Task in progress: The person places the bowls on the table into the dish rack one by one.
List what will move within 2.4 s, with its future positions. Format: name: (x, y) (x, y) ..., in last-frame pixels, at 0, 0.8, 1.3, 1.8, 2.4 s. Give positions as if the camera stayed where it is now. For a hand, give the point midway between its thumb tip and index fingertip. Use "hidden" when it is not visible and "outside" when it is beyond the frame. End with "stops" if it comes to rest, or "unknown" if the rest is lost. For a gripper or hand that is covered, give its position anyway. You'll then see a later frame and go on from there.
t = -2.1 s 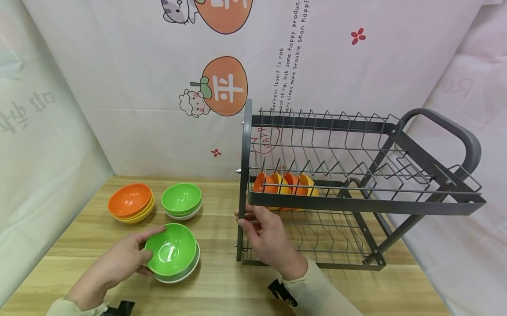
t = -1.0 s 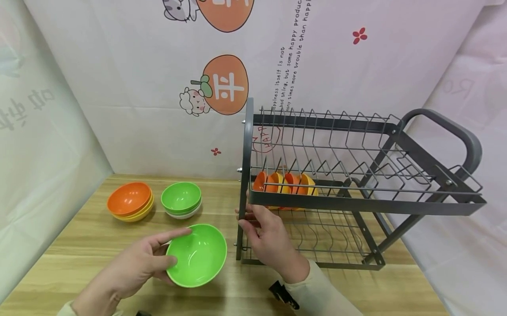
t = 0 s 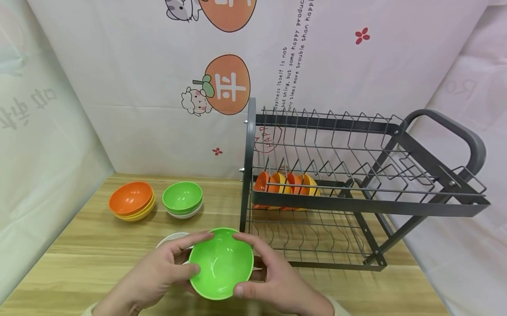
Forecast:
green plastic bowl: (221, 263) (237, 262) (274, 257) (306, 234) (332, 220)
left hand: (212, 251) (226, 251) (242, 230) (248, 224) (250, 222)
right hand: (239, 260) (255, 256) (289, 250) (316, 231) (334, 219)

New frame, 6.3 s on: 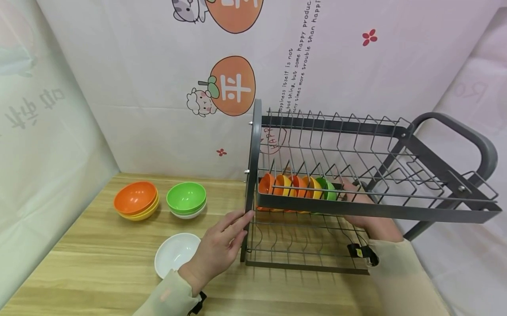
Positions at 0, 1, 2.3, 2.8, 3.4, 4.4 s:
white plastic bowl: (177, 255) (177, 255) (177, 255) (177, 255) (180, 257) (191, 259)
left hand: (254, 223) (254, 223) (231, 218) (188, 223) (176, 244) (187, 256)
right hand: (332, 188) (309, 207) (250, 216) stops

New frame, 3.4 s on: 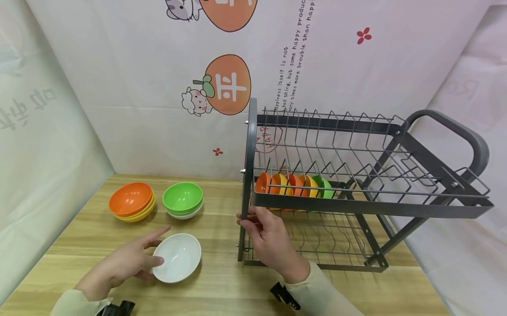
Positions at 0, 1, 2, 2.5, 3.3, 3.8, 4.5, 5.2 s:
white plastic bowl: (177, 258) (188, 260) (209, 268) (229, 272) (265, 263) (308, 238) (346, 220) (341, 198)
left hand: (173, 245) (184, 256) (204, 262) (220, 263) (237, 244) (252, 229) (252, 224) (252, 223)

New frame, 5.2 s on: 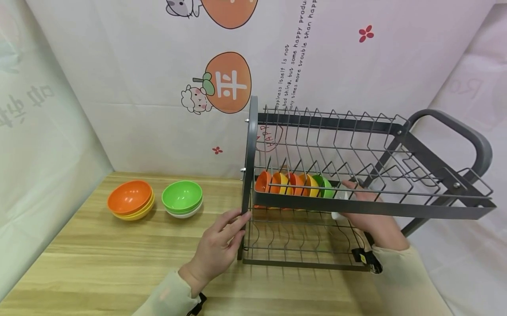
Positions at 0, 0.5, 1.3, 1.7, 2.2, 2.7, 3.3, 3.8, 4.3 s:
white plastic bowl: (342, 197) (336, 189) stops
left hand: (252, 223) (252, 223) (252, 223) (252, 223) (252, 223) (252, 223) (246, 224) (230, 217) (189, 193)
right hand: (341, 192) (340, 186) (342, 187) (342, 188) (343, 185) (336, 189) (278, 208) (250, 214) (248, 212)

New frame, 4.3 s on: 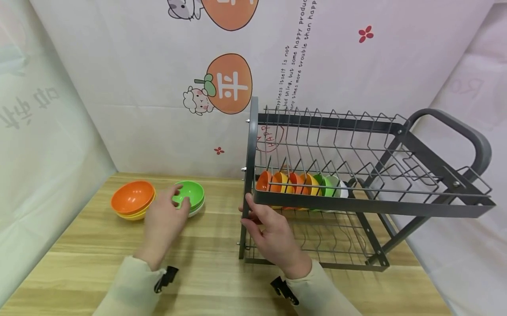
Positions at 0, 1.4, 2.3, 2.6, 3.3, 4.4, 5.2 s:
green plastic bowl: (186, 195) (184, 197) (182, 198) (181, 197) (190, 196) (223, 239) (253, 245)
left hand: (191, 193) (175, 197) (175, 194) (174, 193) (181, 193) (214, 226) (241, 231)
right hand: (249, 211) (249, 211) (249, 211) (250, 210) (250, 211) (272, 225) (283, 227)

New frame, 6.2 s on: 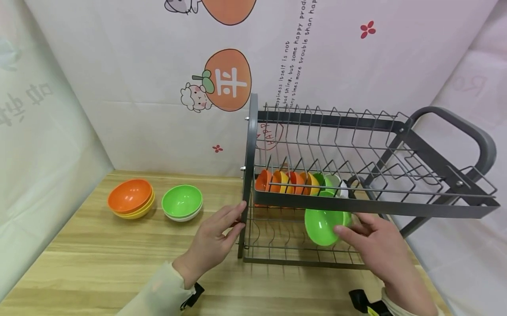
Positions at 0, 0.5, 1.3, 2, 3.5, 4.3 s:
green plastic bowl: (327, 220) (365, 195) (350, 186) stops
right hand: (343, 217) (364, 193) (350, 183) (347, 183) (352, 184) (278, 216)

